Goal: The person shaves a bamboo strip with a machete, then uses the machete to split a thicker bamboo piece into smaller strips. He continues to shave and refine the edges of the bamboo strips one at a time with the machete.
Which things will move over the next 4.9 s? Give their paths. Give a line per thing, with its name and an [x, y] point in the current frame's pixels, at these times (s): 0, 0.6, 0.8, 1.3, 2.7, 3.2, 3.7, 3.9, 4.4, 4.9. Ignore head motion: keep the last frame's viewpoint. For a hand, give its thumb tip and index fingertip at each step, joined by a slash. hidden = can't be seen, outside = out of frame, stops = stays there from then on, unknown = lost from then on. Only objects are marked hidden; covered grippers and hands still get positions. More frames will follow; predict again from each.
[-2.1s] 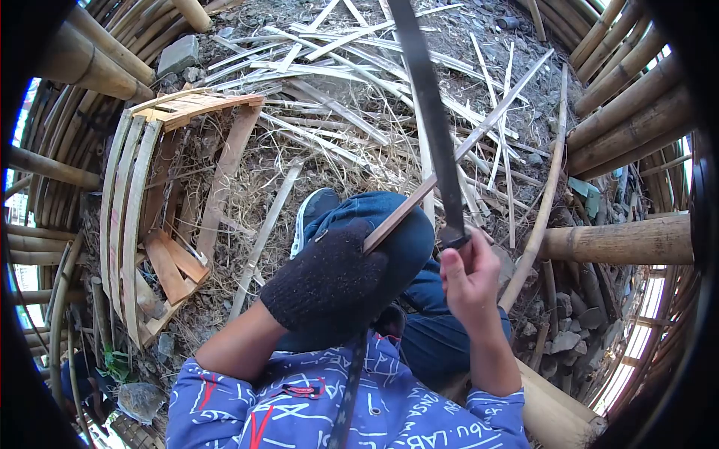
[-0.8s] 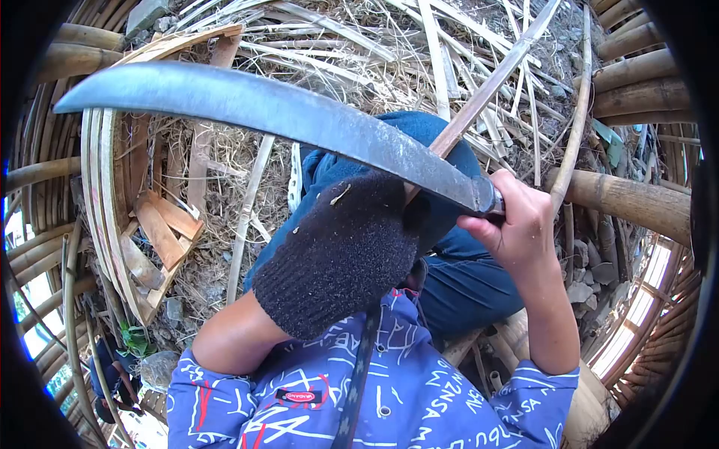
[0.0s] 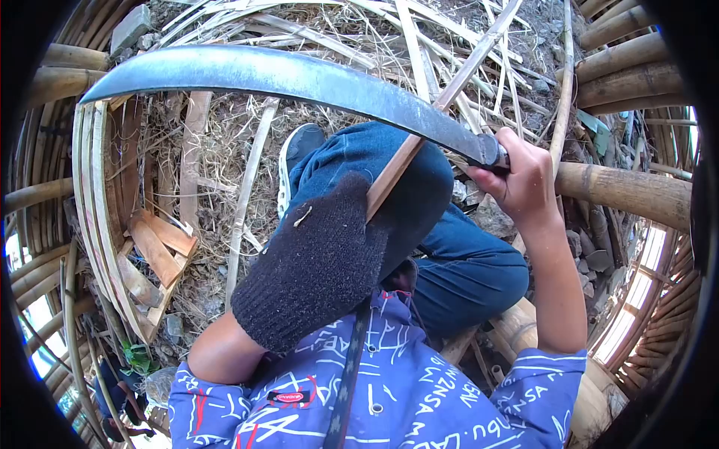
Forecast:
steel machete: [320, 85] [468, 28] [425, 15] [480, 2] [309, 64] [315, 51] outside [324, 69] [270, 83] [288, 130]
long flat bamboo strip: [444, 103] [453, 77] [460, 58] [465, 61] [450, 55] [435, 53] [439, 49] [445, 53] [439, 42] [452, 57]
left hand: [385, 240]/[385, 188] [378, 210]/[365, 185] [357, 196]/[351, 199] [304, 225]/[304, 255] [328, 238]/[333, 229] [333, 238]/[337, 231] [332, 249]/[329, 236] [335, 235]/[335, 243] [315, 205]/[318, 254] [373, 266]/[375, 235]
right hand: [457, 172]/[498, 148] [484, 146]/[505, 150] [460, 160]/[473, 156] [491, 126]/[493, 129] [459, 141]/[501, 131] [458, 128]/[502, 117] [490, 78]/[527, 90] [470, 115]/[509, 109] [418, 177]/[446, 152] [431, 183]/[482, 167]

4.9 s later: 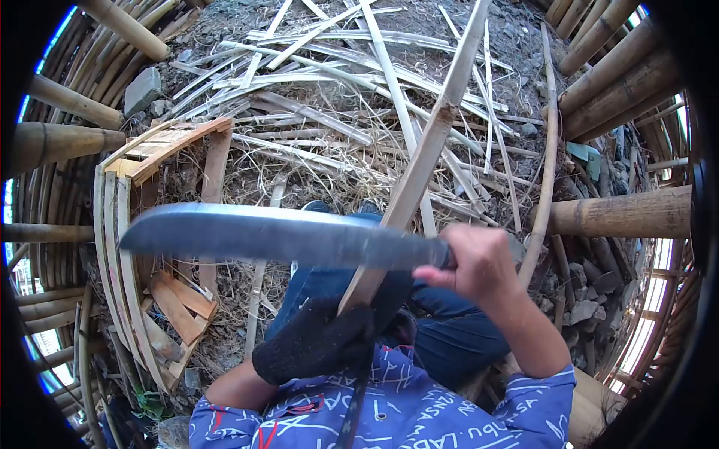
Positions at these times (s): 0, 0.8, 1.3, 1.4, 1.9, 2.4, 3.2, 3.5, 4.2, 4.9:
steel machete: [298, 236] [306, 260] [310, 267] [314, 257] [321, 215] [301, 226] [290, 222] [353, 108] [363, 114] [475, 98]
long flat bamboo strip: [425, 159] [416, 172] [414, 167] [413, 166] [412, 165] [419, 152] [418, 147] [417, 159] [383, 150] [397, 153]
left hand: [369, 337]/[371, 313] [374, 305]/[391, 305] [370, 306]/[388, 314] [369, 307]/[386, 317] [361, 313]/[373, 322] [362, 314]/[374, 316] [361, 311]/[374, 319] [362, 321]/[360, 322] [341, 314]/[332, 338] [287, 368]/[272, 369]
right hand: [411, 272]/[455, 250] [419, 270]/[466, 241] [423, 266]/[464, 223] [424, 262]/[465, 219] [442, 232]/[484, 203] [425, 244]/[475, 221] [408, 252]/[461, 224] [451, 179]/[497, 178] [424, 249]/[426, 261] [435, 219]/[432, 230]

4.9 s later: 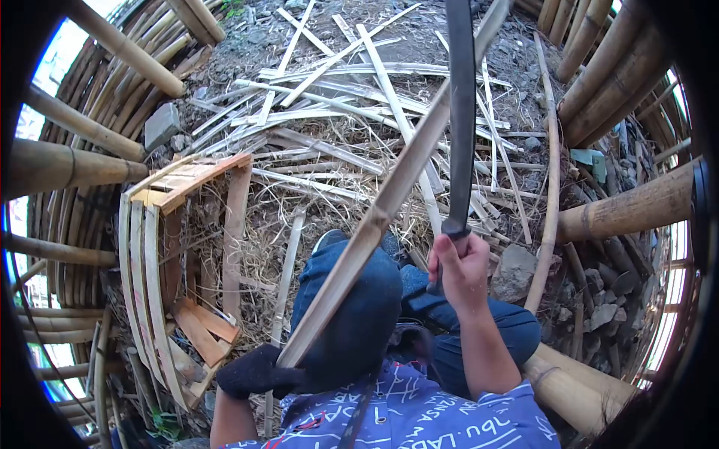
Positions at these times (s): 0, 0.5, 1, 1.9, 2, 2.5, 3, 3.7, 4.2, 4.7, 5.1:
steel machete: [462, 123] [508, 128] [507, 129] [331, 151] [328, 146] [278, 223] [287, 252] [286, 242] [305, 190] [320, 125] [311, 130]
long flat bamboo strip: [402, 180] [424, 186] [439, 196] [436, 169] [433, 168] [422, 158] [411, 154] [398, 150] [387, 149] [395, 138] [381, 134]
left hand: [309, 376]/[294, 379] [302, 378]/[294, 370] [321, 320]/[317, 339] [351, 318]/[344, 332] [350, 317]/[350, 329] [321, 323]/[325, 309] [314, 325]/[322, 323] [309, 322]/[321, 322] [306, 318]/[310, 335] [303, 317]/[301, 336] [300, 320]/[301, 332]
right hand: [435, 234]/[436, 245] [421, 209]/[436, 214] [429, 244]/[443, 249] [418, 259]/[429, 235] [406, 267]/[427, 243] [404, 257]/[435, 228] [403, 251]/[436, 214] [396, 251]/[432, 216] [417, 233]/[451, 206] [426, 195]/[454, 186] [415, 205]/[447, 191]

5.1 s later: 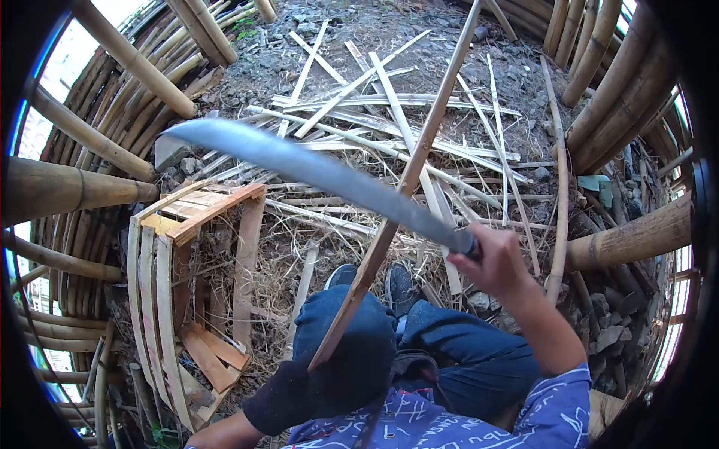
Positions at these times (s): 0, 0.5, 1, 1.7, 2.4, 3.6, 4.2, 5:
steel machete: [337, 180] [328, 266] [306, 290] [406, 111] [311, 277] [337, 198] [495, 202] [322, 308]
long flat bamboo strip: [407, 185] [420, 202] [434, 198] [415, 188] [428, 196] [435, 195] [438, 185] [438, 199]
left hand: [327, 366]/[325, 375] [330, 368]/[331, 364] [335, 368]/[331, 368] [332, 373]/[337, 366] [316, 374]/[327, 348] [318, 378]/[322, 352] [316, 377]/[319, 366] [328, 374]/[335, 346]
right hand: [439, 259]/[468, 242] [436, 275]/[470, 244] [419, 300]/[458, 265] [475, 210]/[500, 207] [425, 299]/[468, 272] [454, 255]/[484, 236] [513, 205]/[506, 218] [426, 307]/[471, 272]

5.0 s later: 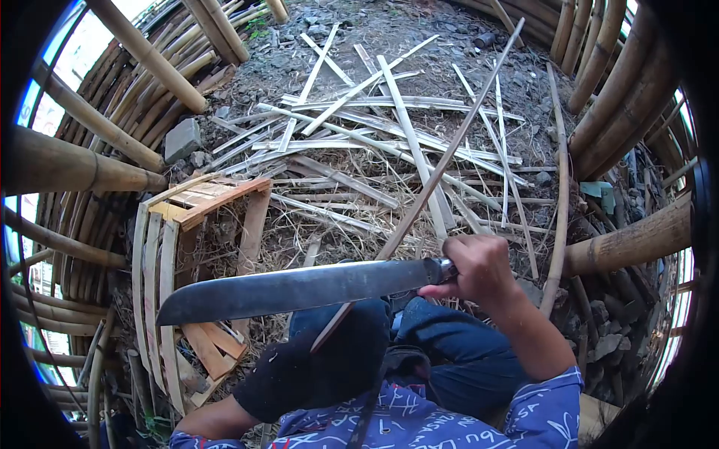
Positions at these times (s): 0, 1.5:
steel machete: [315, 287] [326, 161]
right hand: [414, 291]/[460, 261] [423, 250]/[450, 246]

